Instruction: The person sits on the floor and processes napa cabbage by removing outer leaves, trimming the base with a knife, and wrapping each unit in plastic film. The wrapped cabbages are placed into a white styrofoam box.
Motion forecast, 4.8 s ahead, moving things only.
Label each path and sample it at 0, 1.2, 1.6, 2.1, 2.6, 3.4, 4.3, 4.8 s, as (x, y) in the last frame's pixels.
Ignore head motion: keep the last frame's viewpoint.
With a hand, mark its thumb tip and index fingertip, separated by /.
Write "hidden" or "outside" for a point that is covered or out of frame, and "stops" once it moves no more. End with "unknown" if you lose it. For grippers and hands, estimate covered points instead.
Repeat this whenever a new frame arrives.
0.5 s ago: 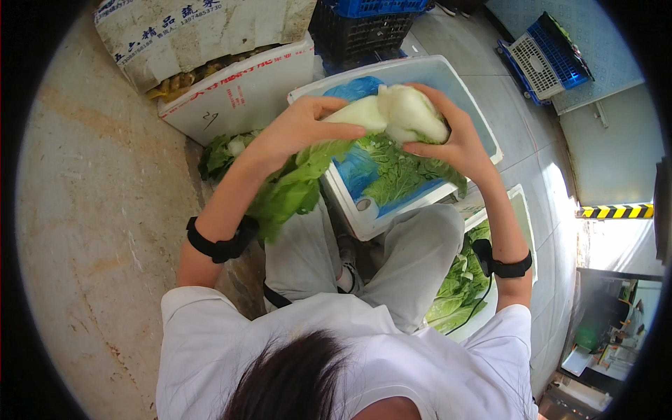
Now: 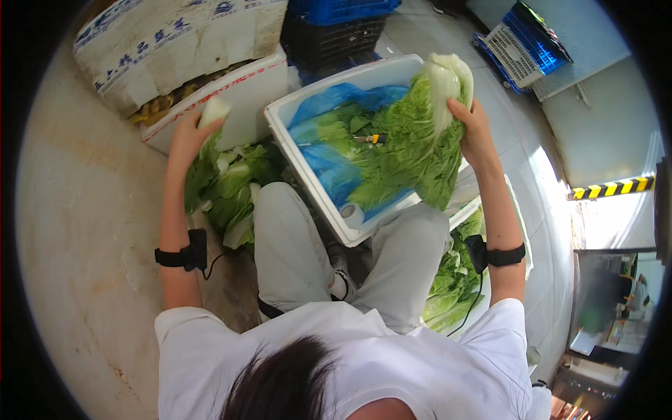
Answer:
napa cabbage head: (433, 128) (339, 149) (362, 148) (362, 166) (363, 172) (364, 164) (351, 181) (316, 190)
outer cabbage leaf: (206, 152) (239, 190) stops
left hand: (220, 126)/(209, 121) (326, 140)/(328, 122) (356, 155)/(341, 111) (348, 162)/(338, 116) (349, 176)/(337, 117) (349, 201)/(344, 136) (313, 149)/(325, 146) (294, 153)/(316, 157)
right hand: (447, 100)/(437, 86) (374, 119)/(363, 112) (365, 157)/(368, 112) (361, 178)/(369, 130) (368, 174)/(367, 136) (348, 208)/(387, 126) (372, 145)/(352, 151) (386, 137)/(368, 144)

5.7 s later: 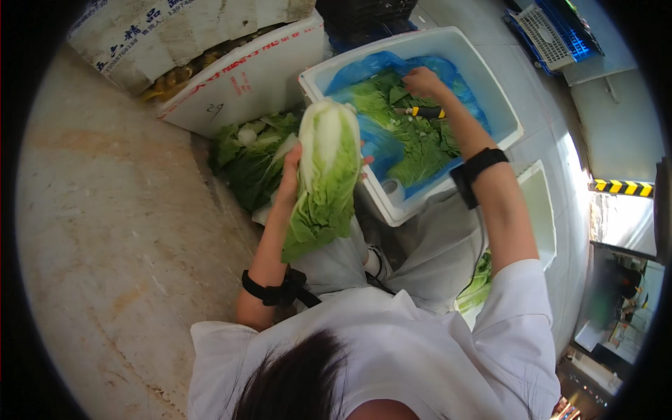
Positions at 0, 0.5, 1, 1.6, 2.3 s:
napa cabbage head: (324, 176) (338, 153) (353, 144) (364, 155) (365, 167)
yellow and black utility knife: (422, 111) (422, 111) (425, 113) (433, 101) (486, 85)
left hand: (286, 137)/(344, 132) (315, 111)/(368, 110) (311, 103)/(361, 104) (305, 117)/(339, 109) (336, 136)/(363, 129)
right hand: (402, 78)/(405, 82) (423, 114)/(422, 96) (421, 119)/(416, 105) (428, 102)/(431, 98) (484, 68)/(469, 73)

